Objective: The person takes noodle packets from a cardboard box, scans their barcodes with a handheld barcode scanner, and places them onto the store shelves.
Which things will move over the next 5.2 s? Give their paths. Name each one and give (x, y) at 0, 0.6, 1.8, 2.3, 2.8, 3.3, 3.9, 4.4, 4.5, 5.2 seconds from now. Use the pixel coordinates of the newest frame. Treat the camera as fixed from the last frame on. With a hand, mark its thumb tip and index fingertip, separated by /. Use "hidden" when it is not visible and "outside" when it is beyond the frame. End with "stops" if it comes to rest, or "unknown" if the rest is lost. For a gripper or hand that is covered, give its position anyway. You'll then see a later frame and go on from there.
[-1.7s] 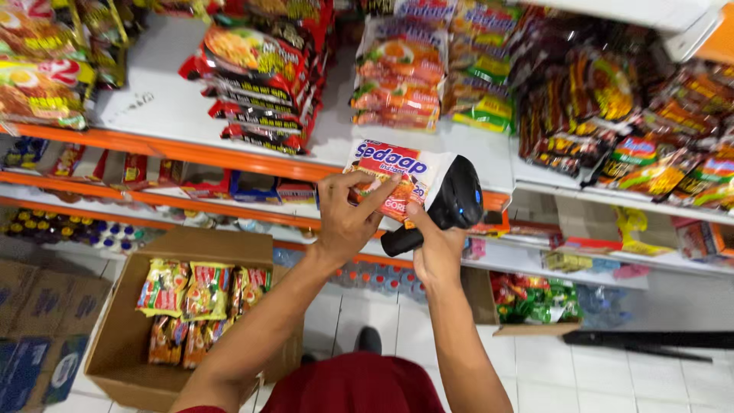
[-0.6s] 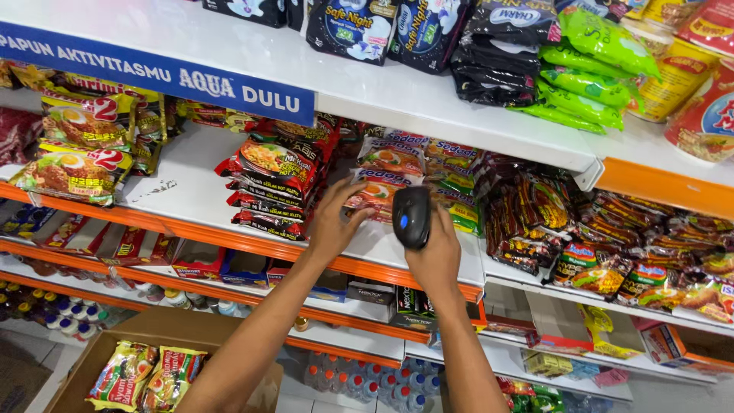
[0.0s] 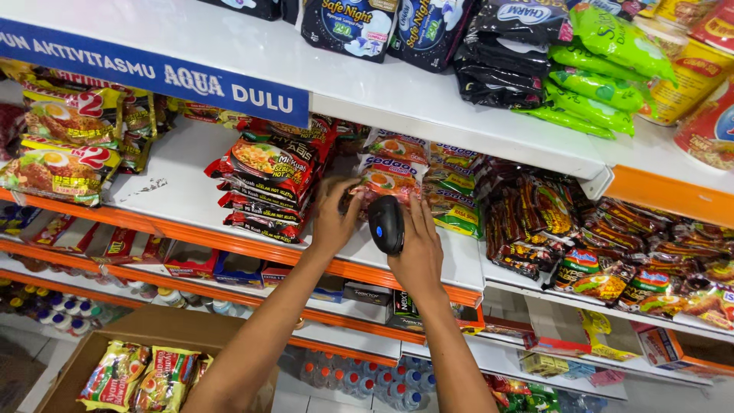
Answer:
black handheld barcode scanner: (387, 224) (343, 301) (249, 387) (256, 382) (267, 368) (278, 351) (259, 339) (201, 366) (191, 369) (215, 359)
yellow Ayam Bawang noodle packet: (165, 379) (165, 379) (165, 379) (175, 346) (186, 388) (219, 393) (176, 371) (110, 367) (101, 365) (107, 344)
left hand: (361, 195)/(357, 181) (304, 323)/(303, 317) (199, 365)/(168, 365) (193, 361)/(184, 364) outside/(183, 398) outside/(231, 409) (188, 383)/(192, 362) (123, 383)/(159, 371) (129, 384)/(154, 372) (119, 363)/(149, 348)
right hand: (395, 242)/(402, 204) (341, 308)/(352, 276) (242, 404)/(246, 386) (242, 405)/(250, 391) (253, 383)/(256, 369) (258, 379)/(261, 361) (240, 367)/(243, 350) (170, 387)/(184, 370) (162, 390)/(177, 372) (184, 370)/(204, 352)

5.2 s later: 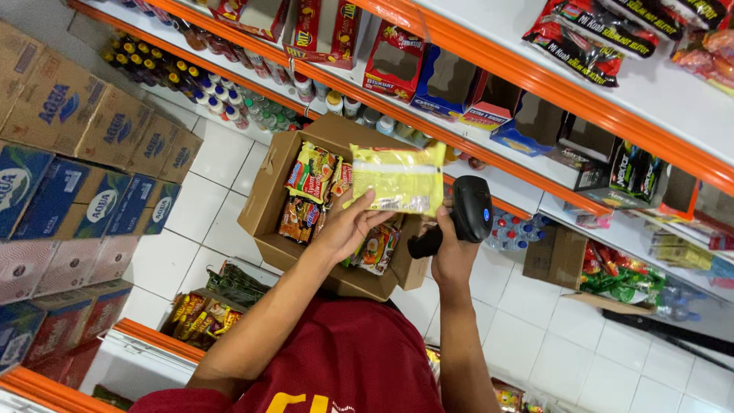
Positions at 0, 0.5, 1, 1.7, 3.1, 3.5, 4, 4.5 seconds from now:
black handheld barcode scanner: (469, 210) (404, 230) (387, 183) (453, 75) (397, 207) (384, 237) (387, 230) (401, 207)
yellow Ayam Bawang noodle packet: (397, 179) (393, 159) (343, 129) outside hidden hidden hidden hidden
yellow Ayam Bawang noodle packet: (347, 186) (347, 186) (347, 186) (347, 186) (347, 186) (347, 186) (370, 192) (341, 184)
left hand: (369, 192)/(380, 178) (368, 174)/(382, 166) (341, 153)/(340, 124) (372, 32)/outside (338, 185)/(342, 183) (350, 214)/(345, 215) (351, 210)/(356, 200) (317, 218)/(325, 206)
right hand: (436, 213)/(449, 198) (383, 241)/(388, 237) (356, 184)/(369, 173) (418, 69)/(430, 66) (375, 210)/(381, 207) (370, 237)/(374, 235) (376, 226)/(378, 226) (373, 205)/(385, 201)

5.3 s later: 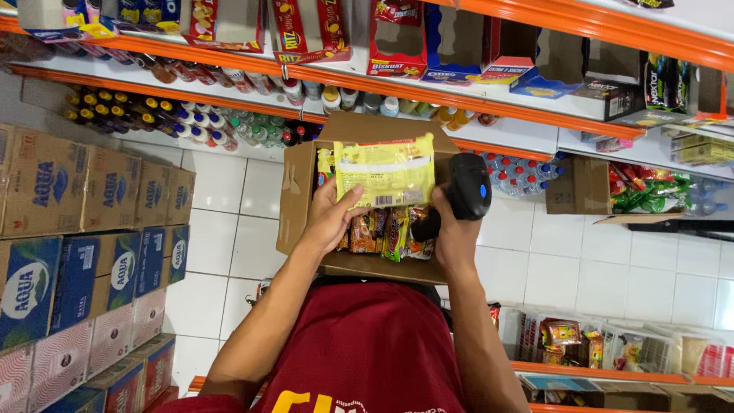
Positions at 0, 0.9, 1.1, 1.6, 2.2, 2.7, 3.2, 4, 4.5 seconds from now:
black handheld barcode scanner: (467, 187) (394, 218) (398, 213) (381, 211) (435, 182) (496, 103) (513, 38) (505, 6) outside
yellow Ayam Bawang noodle packet: (384, 171) (373, 151) (371, 151) (377, 158) (393, 145) (432, 86) outside outside outside
left hand: (359, 188)/(363, 173) (353, 171)/(355, 155) (357, 177)/(354, 155) (359, 183)/(358, 163) (393, 202)/(384, 167) (400, 121)/(409, 75) (423, 7)/outside outside outside
right hand: (433, 195)/(445, 183) (375, 231)/(380, 220) (380, 226)/(390, 211) (377, 224)/(379, 182) (388, 194)/(417, 164) (473, 105)/(463, 81) (472, 40)/(485, 32) (466, 4)/outside outside

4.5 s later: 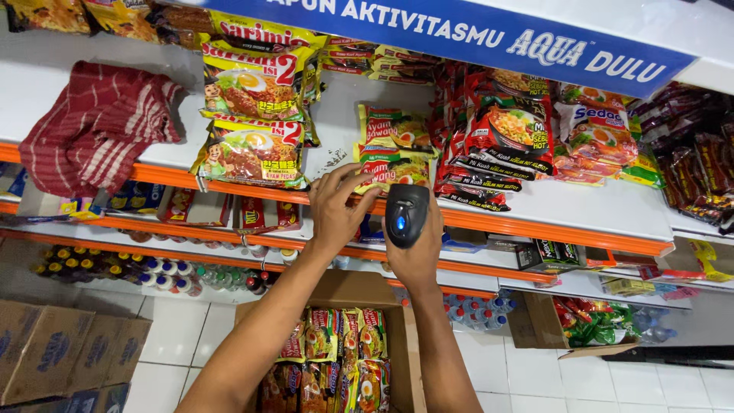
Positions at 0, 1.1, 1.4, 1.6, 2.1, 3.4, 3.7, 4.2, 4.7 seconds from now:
black handheld barcode scanner: (405, 215) (418, 323) (381, 352) (367, 352) (393, 360) (418, 360) (429, 362) (387, 379) (366, 394)
yellow Ayam Bawang noodle packet: (291, 341) (291, 341) (291, 341) (312, 343) (328, 361) (341, 362) (343, 371) (324, 342) (331, 340)
left hand: (377, 192)/(369, 175) (346, 333)/(345, 325) (332, 371)/(316, 345) (328, 364)/(324, 342) (328, 370)/(326, 364) (331, 362)/(338, 341) (328, 367)/(336, 347) (314, 344)/(321, 325) (320, 343)/(325, 322)
right hand: (386, 220)/(415, 193) (394, 334)/(404, 327) (366, 362)/(368, 358) (354, 359)/(360, 350) (378, 366)/(379, 359) (390, 377)/(401, 350) (394, 372)/(408, 349) (369, 396)/(374, 382) (347, 411)/(354, 394)

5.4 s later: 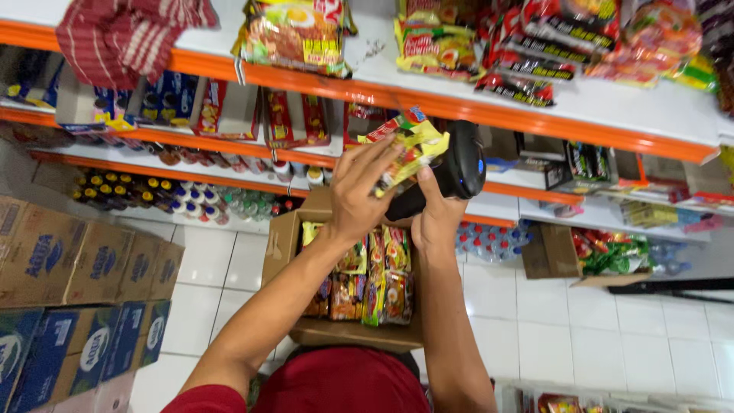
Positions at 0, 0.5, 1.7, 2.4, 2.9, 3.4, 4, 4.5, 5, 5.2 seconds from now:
black handheld barcode scanner: (459, 161) (476, 112) (444, 109) (412, 269) (418, 267) (411, 260) (424, 246) (447, 241) (445, 239) (411, 257)
yellow Ayam Bawang noodle packet: (404, 149) (433, 97) (431, 40) hidden hidden hidden hidden hidden hidden hidden
yellow Ayam Bawang noodle packet: (314, 237) (314, 237) (314, 237) (314, 237) (342, 227) (360, 230) (367, 234) (382, 227) (378, 214) (376, 208)
left hand: (399, 178)/(396, 145) (411, 116)/(435, 88) (409, 86)/(405, 45) (353, 264)/(342, 251) (350, 251)/(339, 247) (355, 263)/(347, 242) (336, 237)/(359, 236) (367, 244)/(373, 234) (363, 233)/(364, 215) (362, 227)/(362, 209)
right hand: (418, 171)/(449, 140) (459, 112)/(458, 102) (424, 120)/(449, 90) (401, 275)/(402, 268) (408, 274)/(407, 273) (407, 261)/(401, 265) (401, 258)/(406, 250) (417, 257)/(432, 243) (422, 250)/(426, 246) (395, 270)/(400, 264)

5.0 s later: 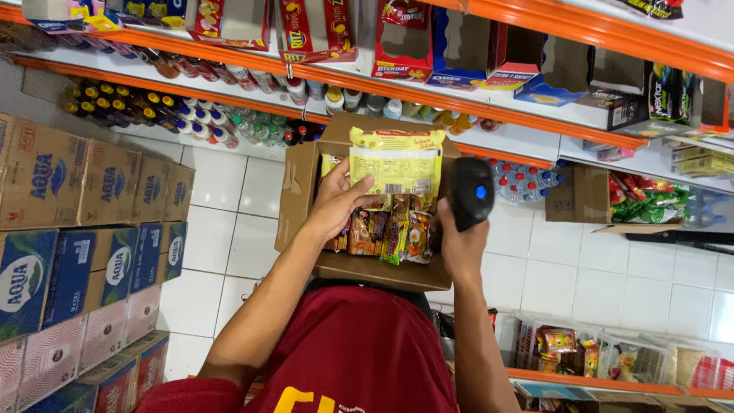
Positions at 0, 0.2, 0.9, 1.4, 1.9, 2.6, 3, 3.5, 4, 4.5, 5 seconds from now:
black handheld barcode scanner: (469, 193) (426, 211) (412, 217) (420, 217) (486, 152) (538, 43) (493, 1) outside (467, 139) (449, 207) (444, 214)
yellow Ayam Bawang noodle packet: (396, 163) (394, 154) (397, 149) (392, 142) (431, 116) outside outside outside outside hidden hidden
left hand: (371, 179)/(372, 155) (370, 172)/(371, 149) (373, 169)/(373, 145) (373, 168)/(369, 145) (415, 196)/(417, 158) outside outside outside (397, 121)/(397, 111) (394, 225)/(384, 224) (403, 234)/(387, 235)
right hand: (439, 204)/(444, 199) (405, 224)/(411, 217) (388, 232)/(391, 229) (397, 231)/(401, 223) (426, 162)/(442, 141) (491, 39)/(506, 33) (468, 21)/outside outside (434, 145)/(445, 139) (436, 209)/(435, 209) (431, 217)/(430, 215)

